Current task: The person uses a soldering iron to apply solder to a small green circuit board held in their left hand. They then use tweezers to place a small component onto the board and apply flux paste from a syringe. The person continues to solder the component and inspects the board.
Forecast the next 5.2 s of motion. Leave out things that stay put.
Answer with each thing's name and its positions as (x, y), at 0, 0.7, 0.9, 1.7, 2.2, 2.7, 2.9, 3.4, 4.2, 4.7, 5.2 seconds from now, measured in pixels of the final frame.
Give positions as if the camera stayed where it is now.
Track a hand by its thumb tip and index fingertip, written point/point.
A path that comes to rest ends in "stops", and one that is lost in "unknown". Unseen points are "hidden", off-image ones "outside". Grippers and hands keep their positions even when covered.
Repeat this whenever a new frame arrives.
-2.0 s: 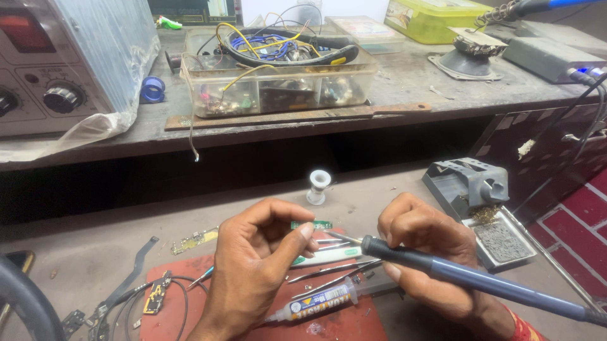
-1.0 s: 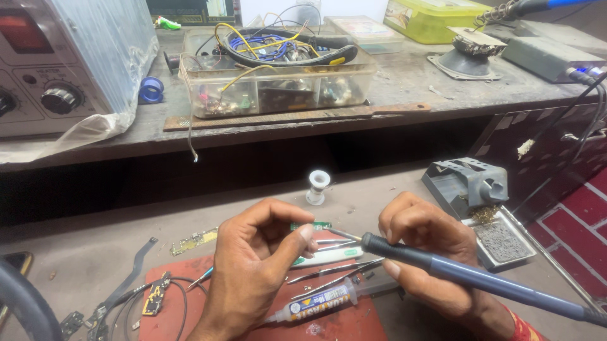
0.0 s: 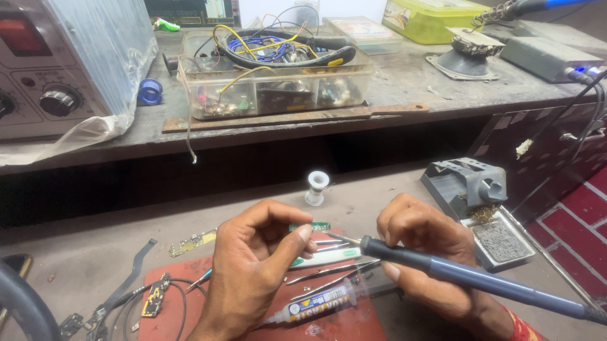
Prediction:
right hand: (398, 267)/(393, 246) (400, 265)/(397, 245) (402, 266)/(397, 246) (397, 262)/(393, 241) (387, 251)/(394, 234) (399, 246)/(400, 228) (399, 251)/(401, 233) (390, 248)/(396, 231) (388, 255)/(392, 236) stops

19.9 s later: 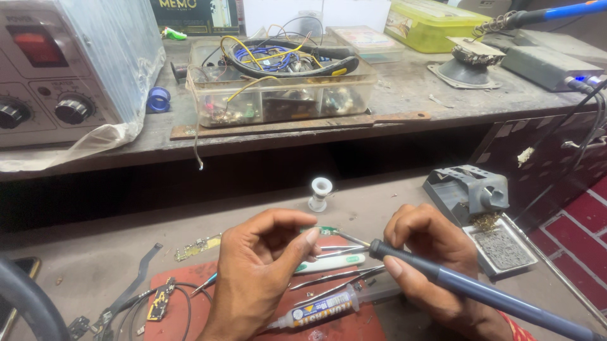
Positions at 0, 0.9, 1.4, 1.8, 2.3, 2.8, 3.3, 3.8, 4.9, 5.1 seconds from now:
right hand: (394, 264)/(398, 247) (395, 272)/(396, 252) (394, 273)/(392, 254) stops

